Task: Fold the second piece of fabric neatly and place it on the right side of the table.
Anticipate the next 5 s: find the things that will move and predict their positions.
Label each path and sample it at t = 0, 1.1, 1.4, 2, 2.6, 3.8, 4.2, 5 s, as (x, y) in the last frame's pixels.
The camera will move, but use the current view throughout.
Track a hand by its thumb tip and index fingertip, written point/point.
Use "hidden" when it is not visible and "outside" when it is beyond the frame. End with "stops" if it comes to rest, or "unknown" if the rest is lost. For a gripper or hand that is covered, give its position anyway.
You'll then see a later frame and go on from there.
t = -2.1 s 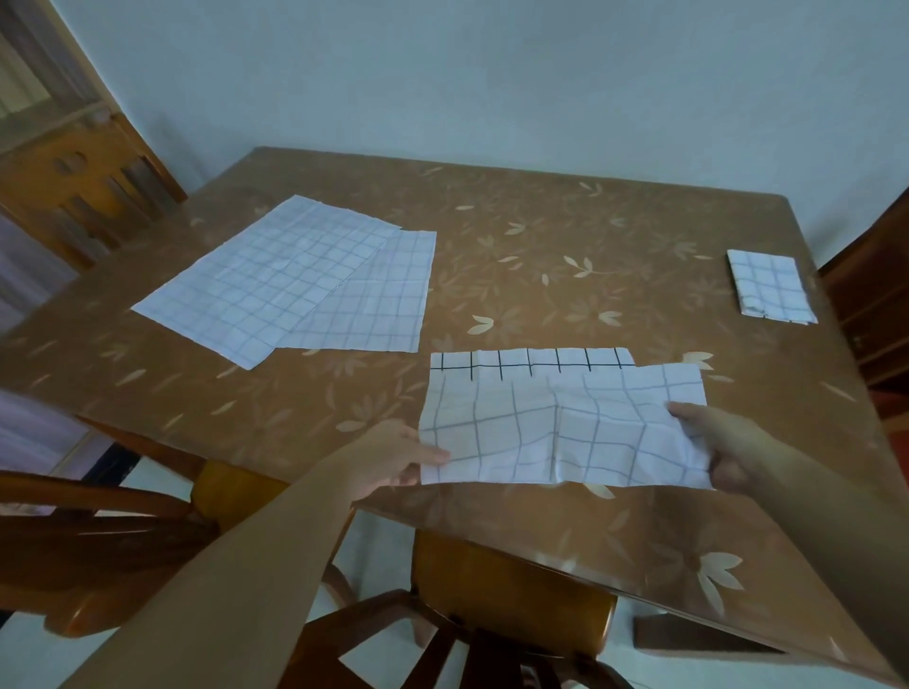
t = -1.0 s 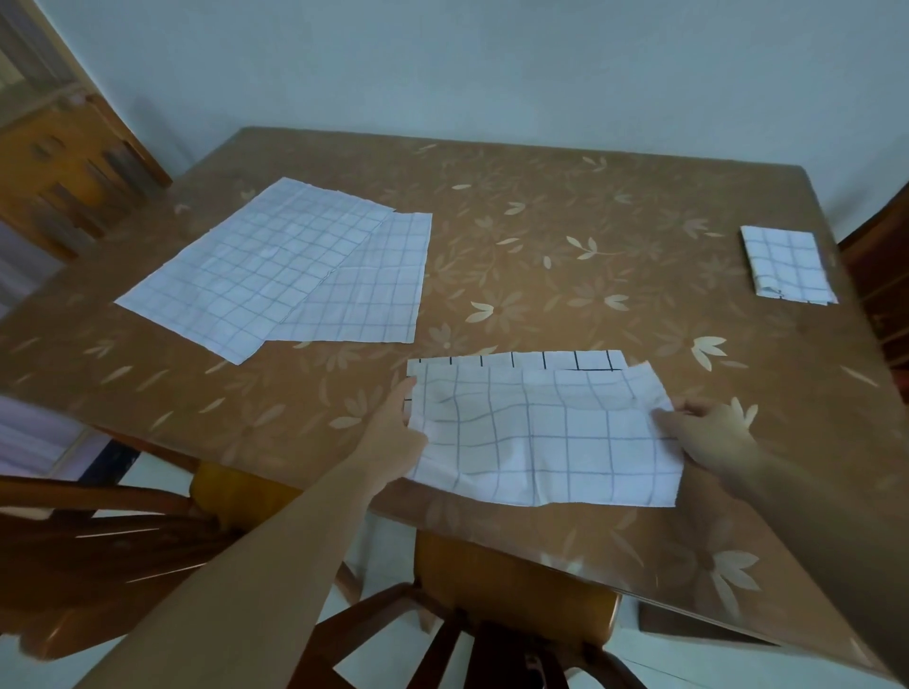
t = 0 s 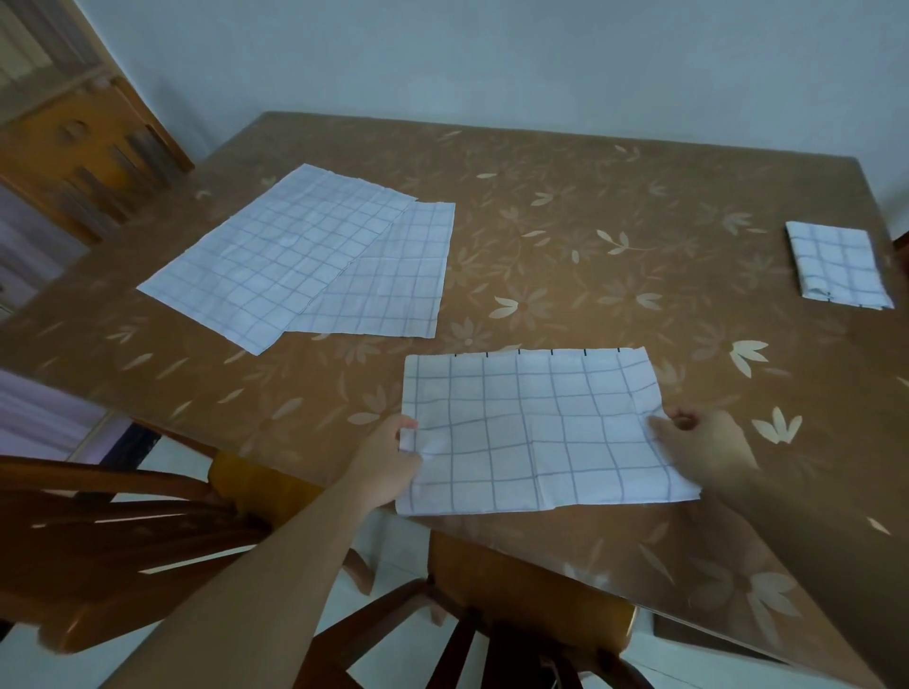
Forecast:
white checked cloth: (537, 429) (517, 413) (518, 409) (518, 409) (518, 409) (520, 464) (657, 540) (772, 418)
left hand: (413, 457)/(420, 423) (516, 451)/(514, 408) (539, 453)/(521, 403) (533, 449)/(514, 397) (548, 480)/(541, 439) (437, 377)/(452, 389) (530, 433)/(530, 463) (698, 444)/(686, 450)
right hand: (654, 419)/(653, 431) (622, 407)/(644, 383) (556, 441)/(556, 398) (537, 459)/(539, 408) (597, 475)/(598, 479) (665, 460)/(627, 434) (782, 449)/(789, 403) (898, 476)/outside

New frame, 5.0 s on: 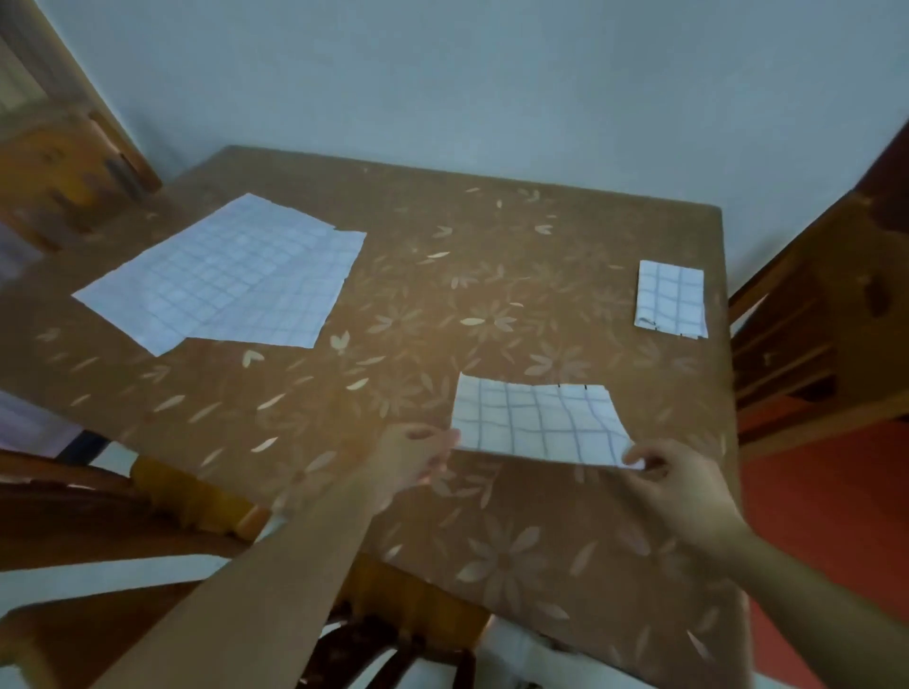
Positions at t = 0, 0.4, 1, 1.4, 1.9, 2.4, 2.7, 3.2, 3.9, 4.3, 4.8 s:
white checked cloth: (537, 422) (540, 466) (537, 463) (537, 463) (537, 463) (521, 447) (509, 405) (483, 464) (508, 417) (506, 472) (497, 475)
left hand: (461, 439)/(456, 445) (459, 488)/(450, 496) (530, 448)/(527, 432) (523, 452)/(511, 411) (494, 454)/(469, 412) (450, 433)/(431, 402) (390, 375)/(422, 404) (460, 426)/(431, 388) (443, 401)/(449, 402) (456, 424)/(453, 416) (519, 498)/(511, 447)
right hand: (620, 472)/(626, 468) (608, 489)/(627, 494) (556, 455)/(554, 432) (550, 464)/(563, 421) (514, 531)/(517, 498) (521, 475)/(524, 480) (552, 335)/(544, 348) (551, 434)/(558, 405) (584, 399)/(577, 398) (573, 426)/(569, 425) (513, 487)/(509, 444)

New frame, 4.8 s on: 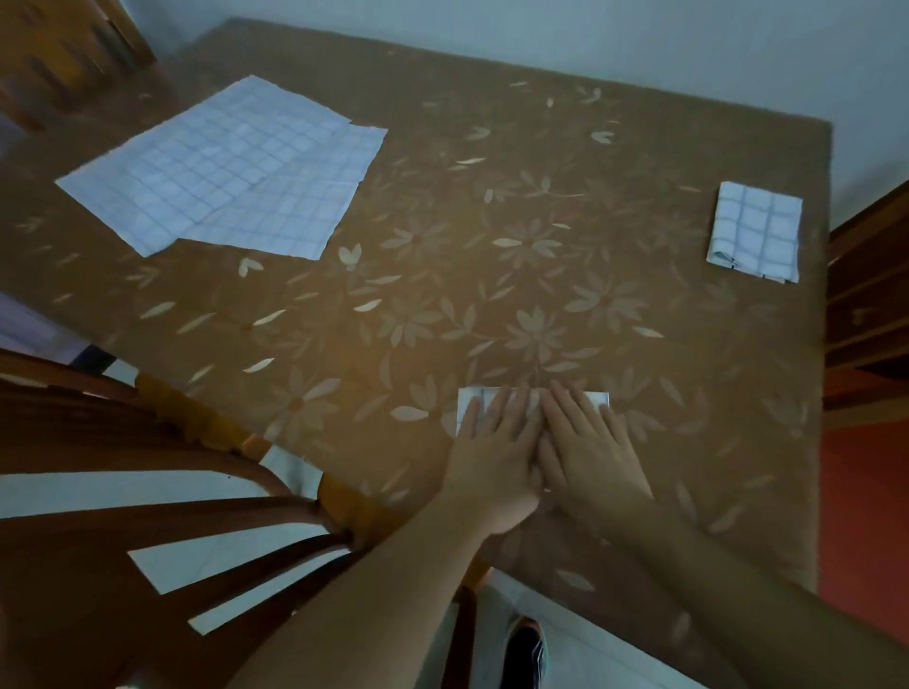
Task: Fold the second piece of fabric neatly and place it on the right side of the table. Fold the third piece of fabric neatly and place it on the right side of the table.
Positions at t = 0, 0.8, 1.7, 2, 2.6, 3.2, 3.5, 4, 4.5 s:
white checked cloth: (537, 412) (537, 412) (474, 419) (467, 414) (503, 389) stops
left hand: (547, 450)/(543, 391) (510, 481)/(490, 381) (349, 423)/(341, 361) (314, 444)/(317, 377) outside outside outside (63, 222)/(96, 198) (76, 221)/(94, 194)
right hand: (544, 437)/(541, 387) (569, 435)/(591, 377) (536, 440)/(536, 435) (527, 428)/(529, 423) outside/(61, 324) outside/(49, 194) (45, 195)/(105, 168) (68, 222)/(112, 204) (75, 234)/(120, 213)

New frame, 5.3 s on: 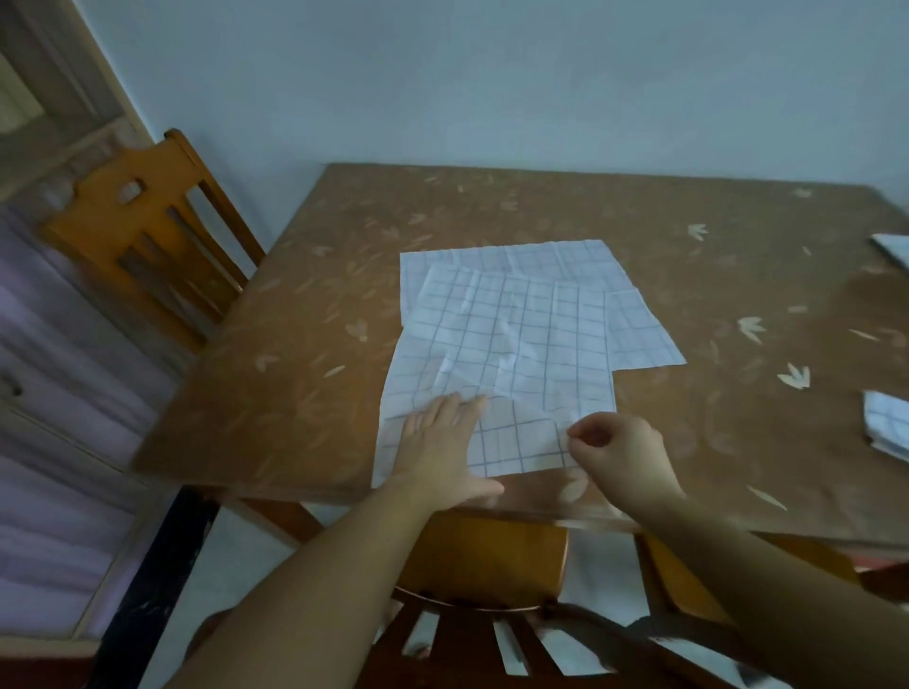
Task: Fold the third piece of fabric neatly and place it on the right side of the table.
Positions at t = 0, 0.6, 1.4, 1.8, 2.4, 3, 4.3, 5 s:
white cloth with black grid: (504, 369) (536, 413) (529, 406) (531, 398) (553, 420) (562, 410) (531, 393) (530, 388)
left hand: (504, 480)/(485, 387) (499, 500)/(500, 448) (511, 529)/(502, 431) (513, 558)/(511, 455) (420, 494)/(414, 513) (434, 392)/(417, 414) (439, 380)/(422, 356) (539, 418)/(528, 376)
right hand: (572, 438)/(564, 435) (628, 514)/(623, 498) (564, 587)/(550, 466) (560, 513)/(571, 511) (753, 502)/(742, 516) (718, 422)/(711, 434) (621, 382)/(622, 391) (575, 368)/(596, 340)

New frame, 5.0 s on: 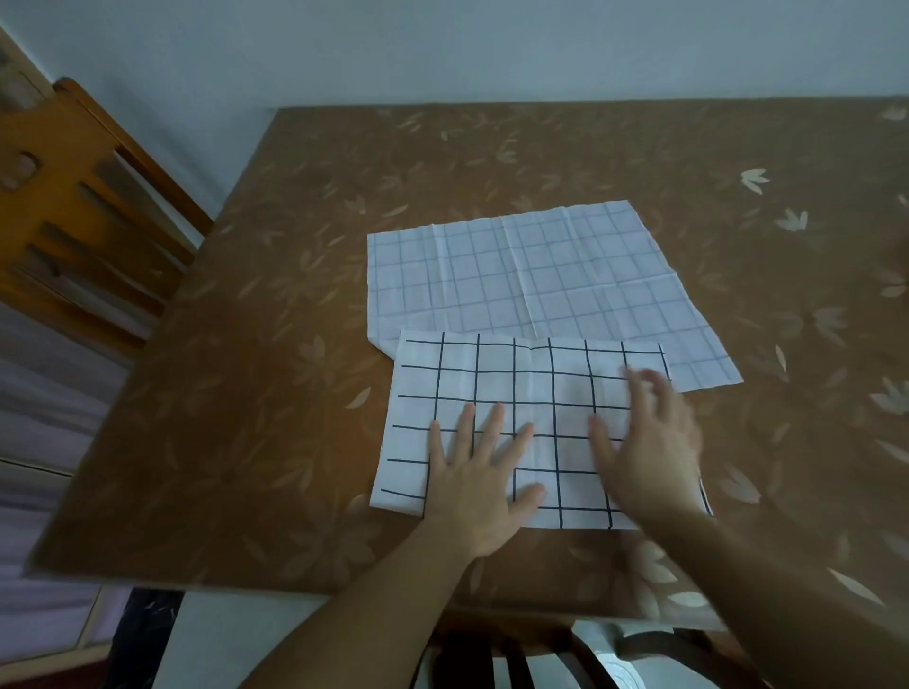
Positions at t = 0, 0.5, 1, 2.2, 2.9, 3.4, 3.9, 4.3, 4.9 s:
white cloth with black grid: (534, 429) (534, 429) (534, 429) (534, 429) (607, 400) (550, 507) (559, 373) (559, 454) (546, 485)
left hand: (546, 479)/(531, 415) (530, 477)/(518, 415) (463, 481)/(442, 419) (549, 536)/(541, 486) (581, 381)/(588, 414) (434, 450)/(433, 461) (425, 338)/(413, 322) (457, 490)/(452, 503) (446, 531)/(438, 569)
right hand: (594, 413)/(624, 369) (547, 462)/(556, 414) (619, 479)/(643, 427) (643, 531)/(646, 533) (775, 370)/(768, 349) (636, 442)/(649, 395) (709, 314)/(720, 244) (670, 478)/(674, 454) (647, 515)/(656, 490)

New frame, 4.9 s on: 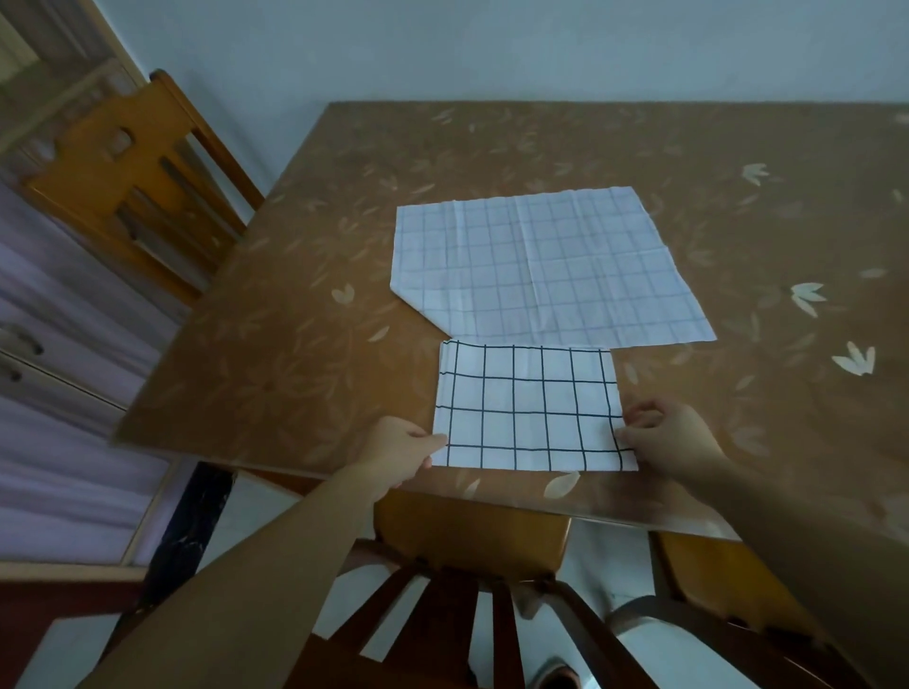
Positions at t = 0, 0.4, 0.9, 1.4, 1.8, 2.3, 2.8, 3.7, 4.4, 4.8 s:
white cloth with black grid: (530, 406) (523, 402) (522, 399) (523, 400) (523, 400) (523, 400) (555, 338) (547, 441) (568, 407) (525, 430)
left hand: (442, 436)/(432, 464) (444, 426)/(418, 460) (445, 390)/(421, 407) (518, 419)/(507, 370) (507, 420)/(493, 371) (482, 410)/(467, 365) (392, 315)/(439, 350) (482, 423)/(483, 392) (558, 376)/(551, 365) (524, 385)/(523, 383)
right hand: (614, 436)/(624, 418) (609, 418)/(615, 405) (609, 413)/(612, 398) (558, 399)/(563, 368) (570, 411)/(575, 373) (529, 463)/(528, 466) (604, 291)/(598, 306) (614, 405)/(629, 372) (591, 311)/(588, 329) (603, 390)/(593, 395)

